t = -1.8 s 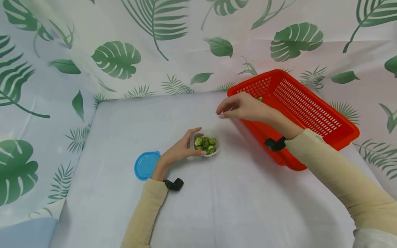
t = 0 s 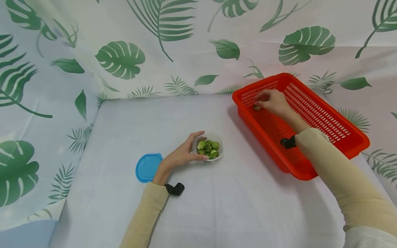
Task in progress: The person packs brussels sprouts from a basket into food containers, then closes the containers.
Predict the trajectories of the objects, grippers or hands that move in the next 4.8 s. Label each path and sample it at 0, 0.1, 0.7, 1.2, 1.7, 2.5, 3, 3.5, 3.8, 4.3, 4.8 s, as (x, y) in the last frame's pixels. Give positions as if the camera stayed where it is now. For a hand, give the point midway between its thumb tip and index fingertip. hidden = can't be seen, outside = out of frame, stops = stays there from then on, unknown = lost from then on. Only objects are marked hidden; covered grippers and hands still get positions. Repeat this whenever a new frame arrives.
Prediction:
dark green brussels sprout: (257, 107) (257, 107) (257, 108) (257, 107) (258, 106) (258, 107) (256, 109) (252, 110) (247, 112) (237, 117) (226, 124)
right hand: (261, 102) (261, 101) (262, 103) (261, 107) (262, 106) (264, 107) (262, 109) (258, 110) (253, 112) (243, 116) (233, 123)

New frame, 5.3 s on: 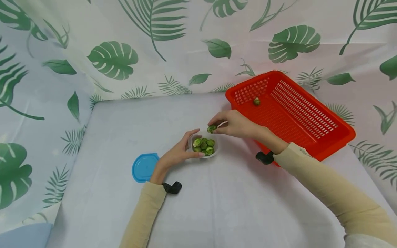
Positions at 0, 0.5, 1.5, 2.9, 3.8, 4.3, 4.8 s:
dark green brussels sprout: (212, 129) (208, 134) (205, 138) stops
right hand: (219, 129) (214, 136) (212, 139) (211, 139) (224, 123) (237, 110) (248, 104)

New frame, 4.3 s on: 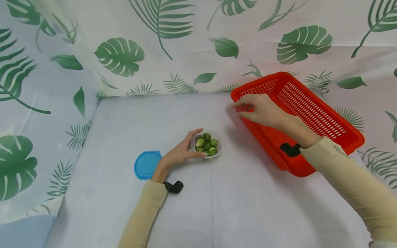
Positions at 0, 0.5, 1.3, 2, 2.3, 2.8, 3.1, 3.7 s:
right hand: (242, 111) (253, 106) (263, 101) (267, 98) (267, 99) (267, 102) stops

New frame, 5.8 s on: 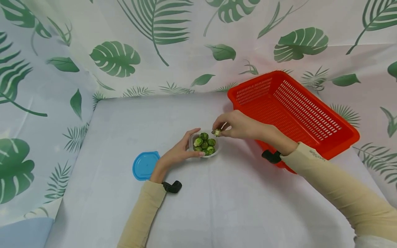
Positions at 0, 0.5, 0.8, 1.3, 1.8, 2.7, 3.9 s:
pale green brussels sprout: (218, 132) (211, 141) (210, 146) (209, 146) (209, 147) hidden (210, 144)
right hand: (223, 133) (216, 144) (215, 148) (216, 148) (215, 150) (213, 140) (214, 140)

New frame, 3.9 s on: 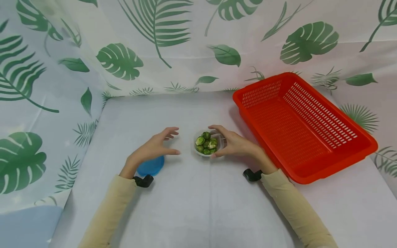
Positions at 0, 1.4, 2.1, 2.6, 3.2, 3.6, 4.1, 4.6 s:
blue plastic container lid: (151, 165) (150, 160) (161, 147) (188, 136) (208, 141) stops
left hand: (186, 140) (164, 153) (166, 144) (183, 144) (201, 144) (201, 139) (203, 142) (203, 143)
right hand: (216, 142) (217, 142) (216, 142) (216, 142) (217, 142) (217, 142) (217, 143) (221, 134)

